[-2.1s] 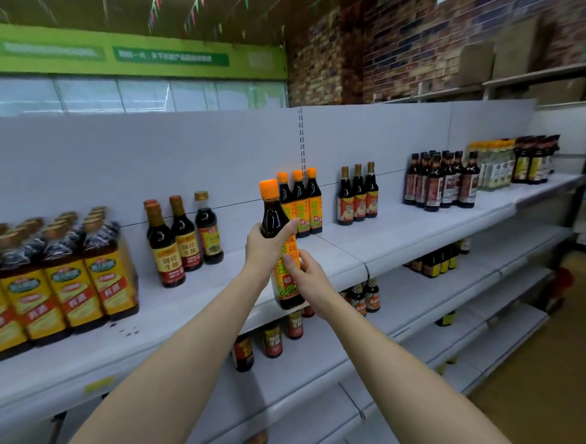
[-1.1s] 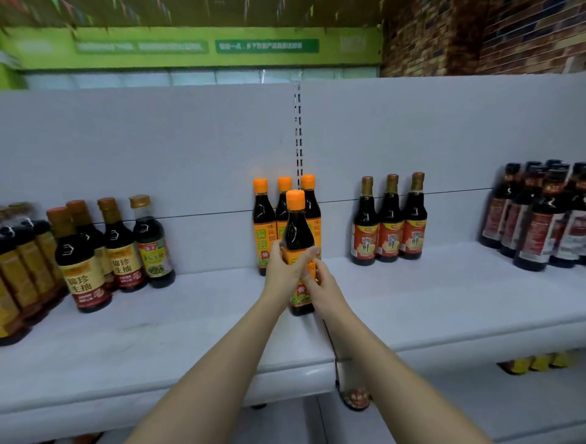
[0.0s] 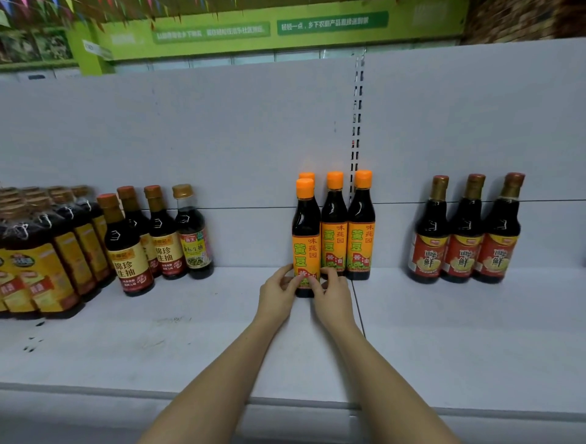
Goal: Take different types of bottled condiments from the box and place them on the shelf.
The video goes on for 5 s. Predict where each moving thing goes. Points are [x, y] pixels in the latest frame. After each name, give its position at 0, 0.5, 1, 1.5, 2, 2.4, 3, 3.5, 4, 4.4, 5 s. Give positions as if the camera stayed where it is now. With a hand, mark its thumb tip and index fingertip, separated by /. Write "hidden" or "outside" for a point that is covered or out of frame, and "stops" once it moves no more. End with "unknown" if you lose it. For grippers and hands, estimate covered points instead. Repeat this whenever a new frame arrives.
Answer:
left hand: [301, 274]/[298, 265] [303, 275]/[301, 264] [306, 274]/[306, 264] [307, 273]/[306, 266] [287, 287]/[288, 285] [179, 318]/[180, 337] outside unknown
right hand: [311, 274]/[319, 269] [313, 274]/[321, 269] [316, 272]/[321, 264] [316, 272]/[318, 264] [317, 280]/[324, 285] [222, 325]/[219, 341] outside outside outside outside outside

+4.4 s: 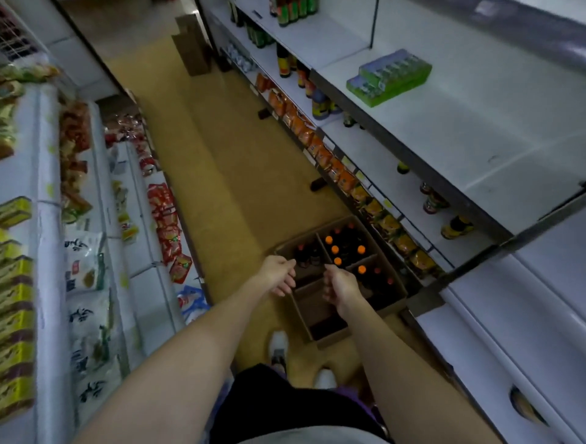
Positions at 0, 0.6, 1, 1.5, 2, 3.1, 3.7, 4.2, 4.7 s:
orange-capped soy sauce bottle: [337, 263] [337, 263] [337, 263] [338, 262] [337, 261] [363, 128] [521, 9] outside hidden
left hand: [293, 261]/[292, 278] [319, 223]/[318, 232] [323, 241]/[324, 244] [323, 261]/[326, 260] [324, 264]/[324, 264] [370, 148]/[373, 137] outside outside unknown
right hand: [327, 269]/[323, 276] [334, 235]/[332, 237] [338, 246]/[337, 253] [334, 260]/[341, 258] [330, 258]/[333, 259] [374, 102]/[372, 107] [480, 44]/[497, 36] outside unknown

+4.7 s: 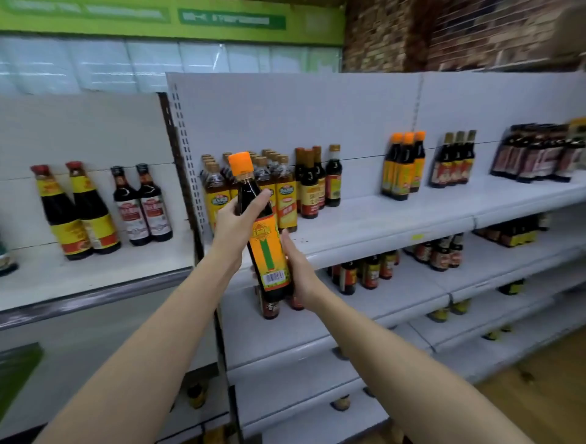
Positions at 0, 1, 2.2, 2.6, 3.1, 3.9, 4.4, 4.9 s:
orange-capped soy sauce bottle: [262, 231] [429, 206] [438, 176] [439, 169] [414, 168] [416, 166] [421, 164] [421, 164]
left hand: [270, 193]/[268, 200] [437, 168]/[429, 175] [439, 153]/[435, 155] [445, 159]/[434, 159] [413, 180]/[409, 186] [410, 183]/[405, 186] [407, 191]/[406, 197] [374, 272]/[386, 281]
right hand: [273, 228]/[257, 240] [436, 208]/[411, 219] [438, 180]/[427, 181] [434, 176]/[426, 176] [415, 187]/[414, 182] [416, 186]/[413, 188] [421, 187]/[419, 190] [386, 261]/[397, 269]

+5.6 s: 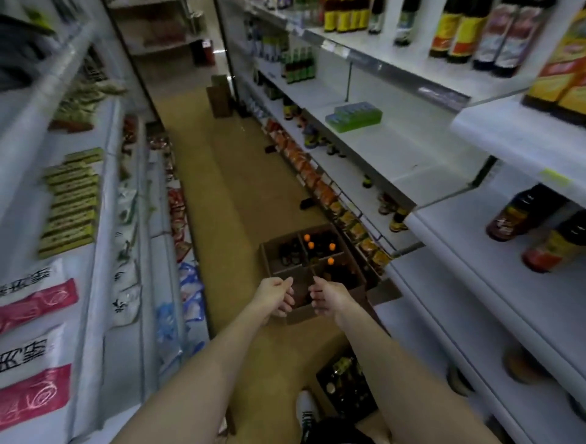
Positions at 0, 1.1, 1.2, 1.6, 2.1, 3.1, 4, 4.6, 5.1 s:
orange-capped soy sauce bottle: [331, 265] [331, 265] [331, 265] [331, 265] [331, 265] [330, 257] [348, 153] [416, 112] [552, 72]
left hand: [289, 279]/[291, 295] [306, 203]/[305, 213] [305, 202]/[304, 211] [307, 213]/[307, 221] [317, 248]/[318, 251] [317, 253]/[317, 253] [339, 165]/[348, 155] [410, 105]/[425, 104] outside
right hand: [317, 281]/[308, 294] [319, 214]/[313, 216] [319, 211]/[315, 211] [323, 221]/[320, 221] [330, 254]/[331, 254] [325, 253]/[326, 255] [344, 138]/[343, 140] [438, 101]/[431, 118] [552, 61]/[531, 77]

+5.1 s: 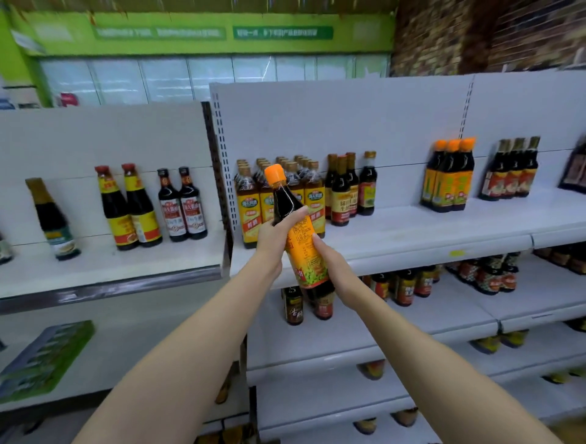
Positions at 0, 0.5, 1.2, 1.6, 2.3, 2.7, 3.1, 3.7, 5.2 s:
orange-capped soy sauce bottle: [299, 236] [324, 211] [371, 199] [436, 207] [500, 211] [515, 195] [519, 182] [519, 178] [500, 171]
left hand: [308, 213]/[303, 216] [330, 174]/[330, 190] [382, 157]/[375, 172] [433, 177]/[426, 178] [488, 175]/[474, 179] [506, 168]/[492, 174] [512, 161]/[499, 169] [520, 156]/[506, 165] [488, 201]/[483, 201]
right hand: [309, 235]/[296, 244] [320, 221]/[310, 222] [356, 211]/[351, 214] [427, 212]/[413, 222] [476, 225]/[471, 227] [488, 212]/[482, 204] [494, 197]/[488, 189] [492, 195]/[492, 189] [497, 183]/[490, 193]

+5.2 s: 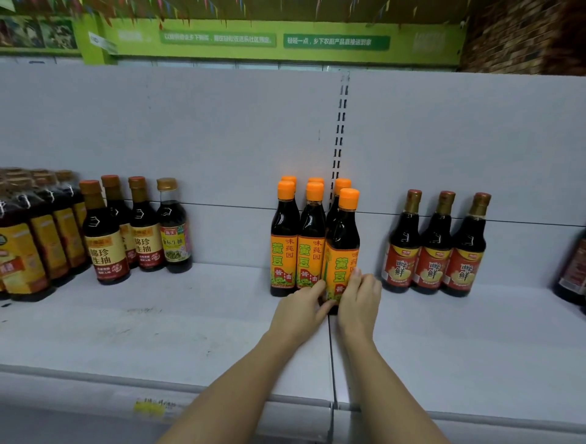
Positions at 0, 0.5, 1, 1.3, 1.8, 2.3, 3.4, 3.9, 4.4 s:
left hand: [335, 299]/[324, 297] [323, 292]/[314, 278] [320, 292]/[314, 278] [319, 293]/[313, 279] [290, 317]/[290, 304] [55, 412]/[50, 421] unknown
right hand: [359, 270]/[351, 284] [340, 272]/[345, 281] [334, 280]/[343, 275] [333, 279]/[342, 276] [324, 318]/[335, 319] [101, 413]/outside outside outside outside

